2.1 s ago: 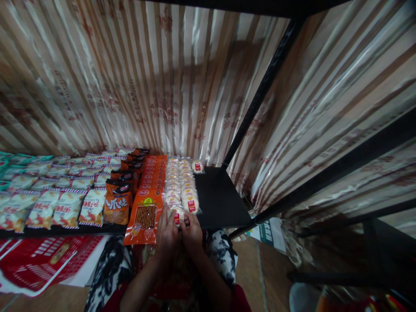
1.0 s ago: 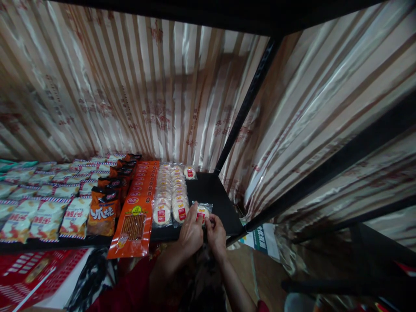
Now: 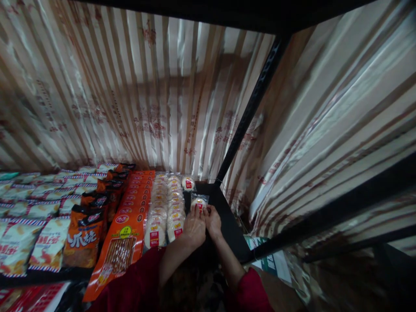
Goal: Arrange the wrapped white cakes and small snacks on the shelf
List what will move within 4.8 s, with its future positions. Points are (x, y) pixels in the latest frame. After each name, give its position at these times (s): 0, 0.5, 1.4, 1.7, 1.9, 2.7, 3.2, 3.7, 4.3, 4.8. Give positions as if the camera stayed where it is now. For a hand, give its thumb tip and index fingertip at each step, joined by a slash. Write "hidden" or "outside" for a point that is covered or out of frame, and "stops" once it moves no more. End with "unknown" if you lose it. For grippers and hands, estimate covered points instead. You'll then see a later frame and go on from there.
wrapped round white cake: (199, 205) (195, 195) (190, 188) (190, 188) (189, 188) stops
wrapped round white cake: (176, 230) (176, 230) (176, 230) (176, 230) (176, 230) (176, 230) (176, 230) (176, 230) (175, 237) (179, 241)
left hand: (201, 229)/(202, 210) (195, 212)/(195, 202) (194, 205)/(193, 197) (193, 206)/(192, 195) (193, 205)/(192, 195) (194, 208)/(193, 198) (196, 227)/(195, 211) (188, 242)/(187, 224) (176, 253)/(176, 233) (172, 257)/(178, 236)
right hand: (205, 209)/(204, 208) (201, 197)/(200, 196) (196, 189)/(195, 188) (194, 190)/(195, 187) (194, 190)/(194, 186) (195, 193)/(197, 189) (197, 208)/(197, 204) (191, 226)/(188, 222) (184, 235)/(186, 228) (186, 240)/(186, 238)

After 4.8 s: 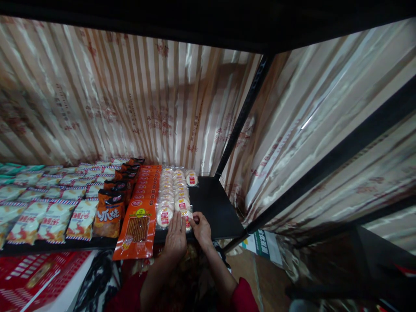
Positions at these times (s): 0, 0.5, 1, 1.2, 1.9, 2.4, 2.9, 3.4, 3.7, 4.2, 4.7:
wrapped round white cake: (186, 220) (194, 222) (202, 213) (204, 208) (200, 192) (197, 187) (194, 185) stops
left hand: (181, 233)/(185, 217) (190, 236)/(193, 220) (201, 232)/(202, 218) (204, 230)/(204, 216) (204, 210)/(200, 200) (202, 203)/(198, 193) (199, 201)/(196, 191) (198, 200)/(196, 192) (198, 201)/(196, 192) (199, 202)/(198, 191) (198, 210)/(196, 198)
right hand: (192, 219)/(192, 218) (199, 222)/(201, 215) (208, 214)/(207, 212) (209, 209)/(208, 206) (205, 193)/(204, 191) (202, 187)/(201, 184) (199, 185)/(199, 182) (198, 185)/(198, 183) (197, 186)/(197, 182) (200, 187)/(201, 184) (200, 195)/(198, 192)

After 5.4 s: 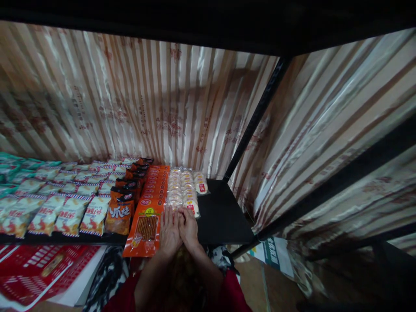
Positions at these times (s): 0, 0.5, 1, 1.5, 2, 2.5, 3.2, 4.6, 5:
wrapped round white cake: (174, 217) (174, 217) (174, 220) (194, 212) (213, 200) (205, 192) (204, 191) stops
left hand: (180, 224)/(177, 211) (172, 226)/(170, 213) (172, 228)/(171, 213) (188, 226)/(193, 208) (212, 218)/(213, 202) (209, 210)/(207, 199) (207, 209)/(205, 200) (206, 206)/(204, 197) (205, 208)/(204, 197)
right hand: (183, 216)/(178, 211) (182, 222)/(181, 213) (181, 221)/(179, 218) (203, 211)/(202, 208) (221, 199)/(219, 197) (213, 192)/(210, 190) (208, 191)/(208, 189) (205, 188)/(208, 187) (205, 188)/(207, 187)

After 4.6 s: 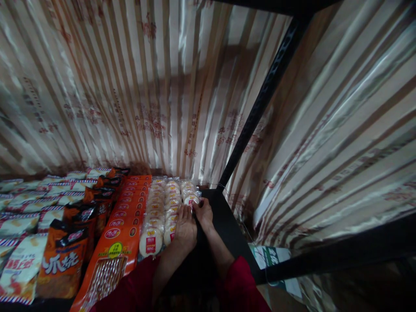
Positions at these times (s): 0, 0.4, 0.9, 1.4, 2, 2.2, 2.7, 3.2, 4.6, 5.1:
left hand: (195, 230)/(192, 216) (194, 232)/(193, 215) (196, 230)/(193, 216) (195, 229)/(192, 217) (191, 226)/(194, 217) (190, 225)/(194, 215) (190, 225)/(194, 213) (192, 229)/(193, 218) (170, 233)/(172, 219) (150, 236)/(152, 220)
right hand: (194, 202)/(198, 200) (194, 202)/(197, 200) (198, 191)/(198, 188) (197, 192)/(196, 189) (196, 187)/(195, 184) (195, 187)/(195, 184) (195, 187)/(194, 185) (196, 187)/(195, 185) (180, 197)/(181, 189) (154, 205)/(155, 196)

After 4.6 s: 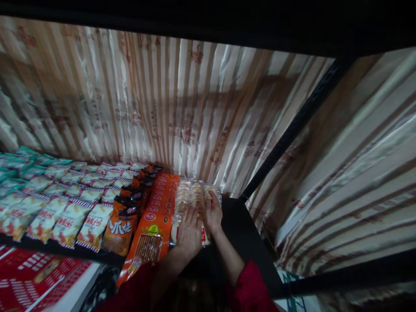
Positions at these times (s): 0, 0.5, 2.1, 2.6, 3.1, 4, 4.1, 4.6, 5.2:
left hand: (199, 228)/(200, 216) (183, 226)/(184, 213) (158, 207)/(158, 194) unknown
right hand: (209, 199)/(209, 192) (189, 201)/(188, 194) unknown

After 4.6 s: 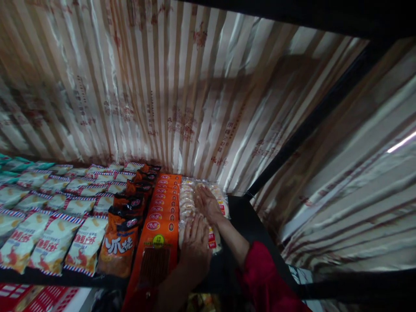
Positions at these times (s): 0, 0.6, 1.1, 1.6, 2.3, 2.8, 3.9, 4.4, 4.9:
left hand: (213, 249)/(210, 228) (219, 243)/(216, 228) (218, 244)/(216, 225) (218, 244)/(215, 225) (215, 245)/(213, 224) (214, 245)/(213, 225) (214, 242)/(215, 225) (215, 242)/(215, 226) (216, 247)/(213, 222)
right hand: (198, 197)/(194, 187) (189, 195)/(189, 185) (188, 195)/(188, 186) unknown

